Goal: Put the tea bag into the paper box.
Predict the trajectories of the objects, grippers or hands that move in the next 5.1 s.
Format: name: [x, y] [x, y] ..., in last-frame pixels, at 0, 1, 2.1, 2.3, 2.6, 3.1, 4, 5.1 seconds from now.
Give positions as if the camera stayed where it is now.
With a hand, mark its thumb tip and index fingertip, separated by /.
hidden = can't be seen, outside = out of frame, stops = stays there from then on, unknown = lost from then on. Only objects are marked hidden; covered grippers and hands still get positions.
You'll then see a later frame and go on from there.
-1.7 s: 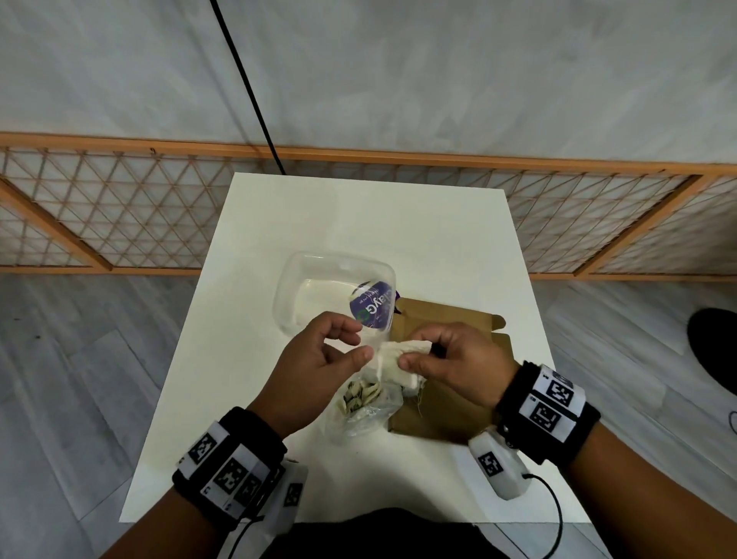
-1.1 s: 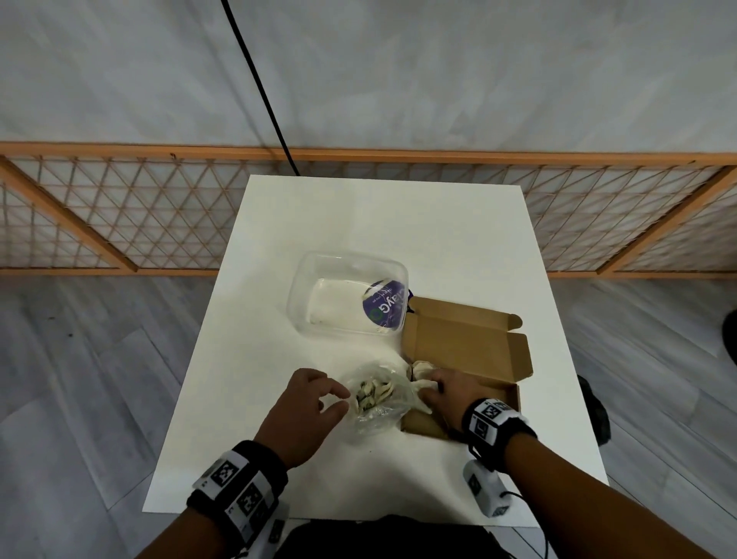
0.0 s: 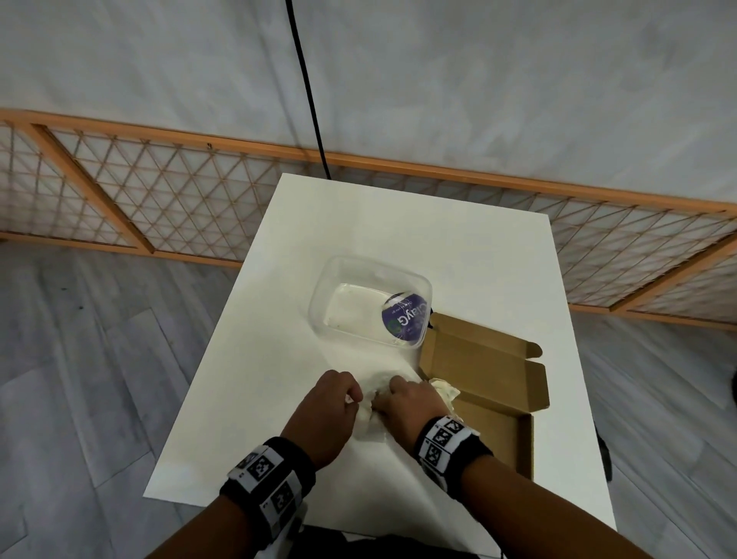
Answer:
white tea bag: hidden [402, 388] [373, 328] [383, 330] [412, 355] [380, 300] [417, 343] [361, 362]
clear plastic bag of tea bags: [368, 410] [384, 410] stops
left hand: [351, 404]/[361, 401] [401, 380]/[406, 364] [385, 342]/[395, 302] [388, 324]/[395, 335] [420, 354]/[418, 351] [388, 296]/[386, 297] [390, 314]/[410, 324] [358, 345]/[364, 343]
right hand: [381, 406]/[377, 402] [403, 370]/[402, 371] [404, 340]/[404, 358] [428, 313]/[424, 339] [439, 302]/[434, 322] [427, 301]/[409, 325] [421, 345]/[433, 255] [393, 400]/[383, 386]

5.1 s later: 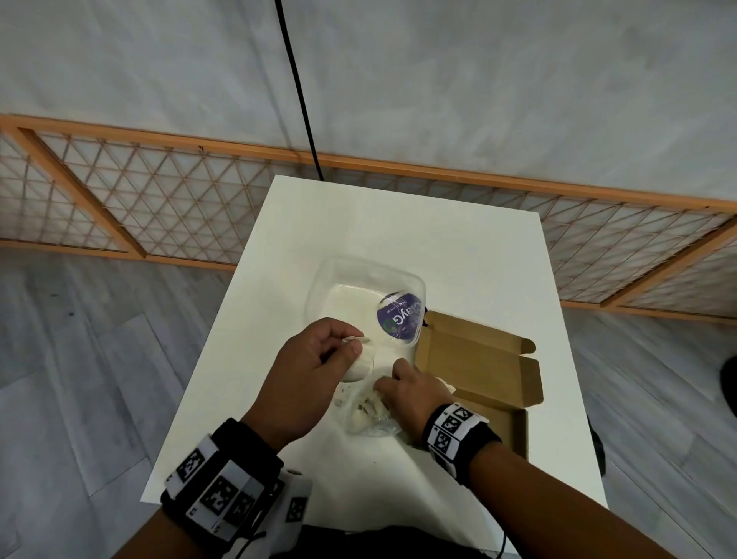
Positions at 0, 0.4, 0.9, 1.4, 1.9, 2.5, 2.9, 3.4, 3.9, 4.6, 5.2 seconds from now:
white tea bag: [358, 361] [352, 361] [406, 361] [412, 357] [398, 334] [418, 342] [489, 418] [464, 400] [473, 394] [431, 396] [431, 396]
white tea bag: hidden [390, 364] [422, 325] [420, 328] [407, 323] [421, 326] hidden hidden hidden hidden hidden
clear plastic bag of tea bags: [368, 409] [368, 409] [368, 409] [368, 409] [368, 409] [368, 409] [368, 409] [368, 409] [368, 409] [362, 396] [333, 390]
left hand: [354, 343]/[361, 341] [351, 344]/[357, 343] [409, 342]/[411, 341] [402, 333]/[410, 329] [394, 316]/[403, 313] [411, 327]/[403, 313] [365, 384]/[364, 378] [362, 410]/[363, 406] [360, 412]/[360, 406] [319, 405]/[335, 387] [292, 404]/[307, 379]
right hand: [390, 398]/[380, 385] [401, 352]/[394, 358] [424, 311]/[413, 285] [441, 295]/[413, 288] [403, 339]/[404, 289] [423, 336]/[425, 344] [493, 414]/[488, 420] [466, 401]/[467, 401] [468, 407]/[480, 408] [512, 405]/[512, 409] [470, 381]/[484, 378]

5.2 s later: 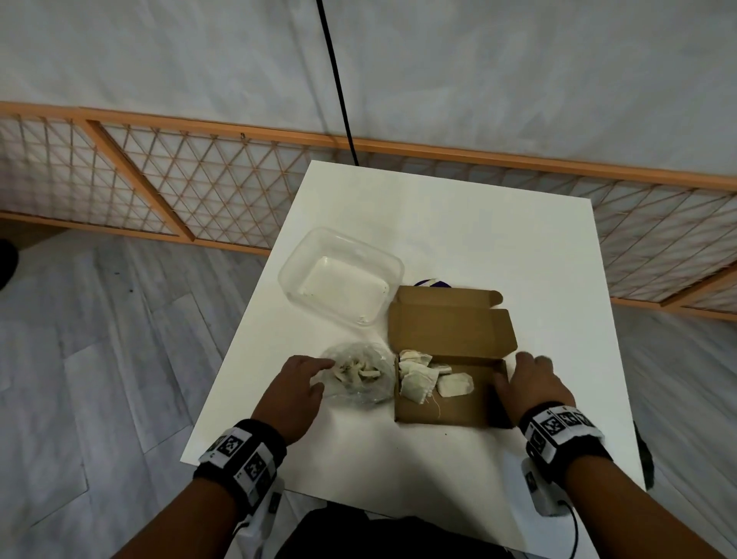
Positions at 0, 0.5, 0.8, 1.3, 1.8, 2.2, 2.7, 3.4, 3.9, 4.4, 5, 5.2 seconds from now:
white tea bag: hidden hidden hidden [347, 342] [345, 307] [352, 318] [344, 285] [338, 337] [305, 338] [326, 357] [344, 338] [341, 336]
white tea bag: hidden hidden hidden hidden hidden hidden hidden hidden [358, 379] [366, 315] [368, 301] [356, 298]
clear plastic bag of tea bags: [358, 373] [351, 376] [350, 382] [367, 385] stops
left hand: [317, 384]/[333, 361] [317, 396]/[336, 361] [328, 398]/[339, 363] [334, 372]/[326, 333] [355, 329]/[352, 318] [297, 265]/[311, 269] [353, 311]/[357, 322] [329, 314]/[336, 311] [296, 314]/[304, 321] [323, 326]/[327, 330] [340, 316]/[346, 315] [338, 319]/[341, 316]
right hand: [501, 374]/[516, 373] [352, 393]/[360, 370] [355, 370]/[360, 370] [360, 327]/[365, 341] [358, 290]/[362, 300] [353, 303]/[346, 306] [361, 269]/[356, 268] [346, 313]/[361, 306] [372, 377]/[378, 374] [376, 314]/[377, 327] [392, 288]/[371, 276] [364, 286]/[357, 288]

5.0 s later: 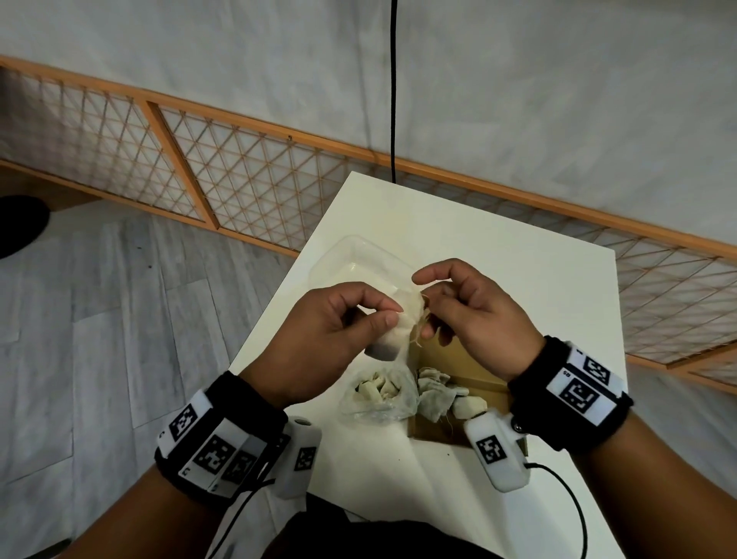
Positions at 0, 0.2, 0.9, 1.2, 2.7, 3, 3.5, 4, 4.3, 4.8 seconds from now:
white tea bag: [389, 337] [384, 335] [388, 317] [388, 309] [482, 404] [475, 397] [472, 392] [475, 385] [474, 389] [485, 386]
white tea bag: [410, 308] [401, 302] [396, 302] [395, 300] hidden hidden hidden hidden hidden hidden
left hand: [388, 316]/[394, 316] [386, 318]/[389, 315] [387, 300]/[389, 305] [385, 309]/[390, 284] [378, 366]/[376, 361] [372, 378]/[370, 373] [371, 384]/[369, 382] [369, 387]/[366, 386] [368, 387]/[366, 387] [356, 403]/[372, 378]
right hand: [434, 299]/[417, 284] [412, 292]/[401, 294] [403, 294]/[403, 317] [435, 285]/[422, 278] [490, 416]/[516, 424] [473, 404]/[478, 419] [479, 399]/[480, 403] [475, 393]/[477, 396] [476, 392]/[489, 393] [416, 380]/[408, 377]

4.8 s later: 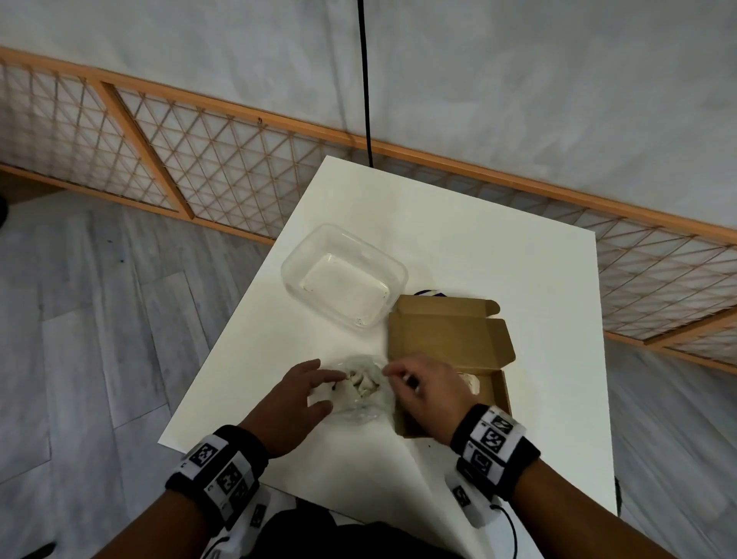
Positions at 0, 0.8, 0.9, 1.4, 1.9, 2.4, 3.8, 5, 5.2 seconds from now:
white tea bag: hidden [362, 371] [367, 357] [374, 340] [366, 324] [368, 325] [364, 291] [308, 247] [339, 283]
left hand: [331, 403]/[347, 376] [316, 378]/[331, 355] [323, 382]/[332, 353] [374, 334]/[373, 341] [355, 309]/[355, 332] [370, 308]/[375, 316] [359, 269]/[355, 262] [306, 220]/[297, 214] [339, 264]/[340, 263]
right hand: [391, 377]/[384, 373] [369, 371]/[370, 370] [377, 365]/[378, 367] [381, 347]/[383, 355] [406, 310]/[396, 303] [398, 304]/[402, 313] [421, 267]/[383, 270] [410, 341]/[393, 334] [414, 325]/[390, 311]

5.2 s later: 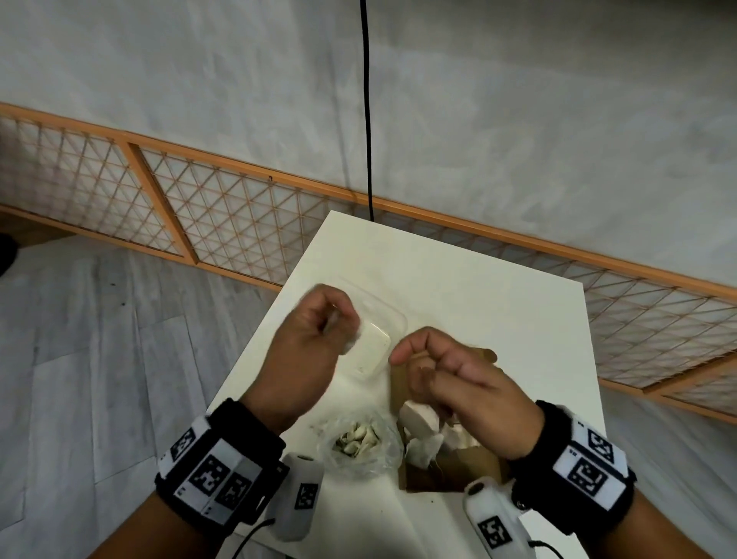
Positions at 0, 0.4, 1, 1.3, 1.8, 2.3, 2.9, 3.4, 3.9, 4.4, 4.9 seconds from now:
white tea bag: [349, 337] [420, 379] [415, 358] [402, 349] [388, 362] [387, 361] [400, 365] [420, 460] [416, 452] [415, 475] [415, 475]
clear plastic bag of tea bags: [360, 444] [360, 444] [360, 444] [360, 444] [360, 444] [360, 444] [360, 444] [375, 440] [377, 434] [372, 443] [366, 444]
left hand: [349, 319]/[350, 318] [402, 354]/[413, 373] [396, 350]/[402, 358] [390, 339]/[395, 344] [389, 342]/[396, 328] [386, 347]/[395, 332] [396, 365]/[395, 343] [358, 446]/[356, 446] [359, 473]/[347, 467] [352, 441]/[360, 430] [333, 477]/[343, 466]
right hand: [418, 377]/[396, 363] [423, 325]/[396, 314] [440, 330]/[429, 325] [420, 336]/[416, 333] [406, 343]/[394, 341] [402, 347]/[399, 327] [402, 375]/[415, 386] [423, 465]/[444, 466] [416, 453]/[429, 436] [427, 429]/[431, 415] [402, 497]/[404, 457]

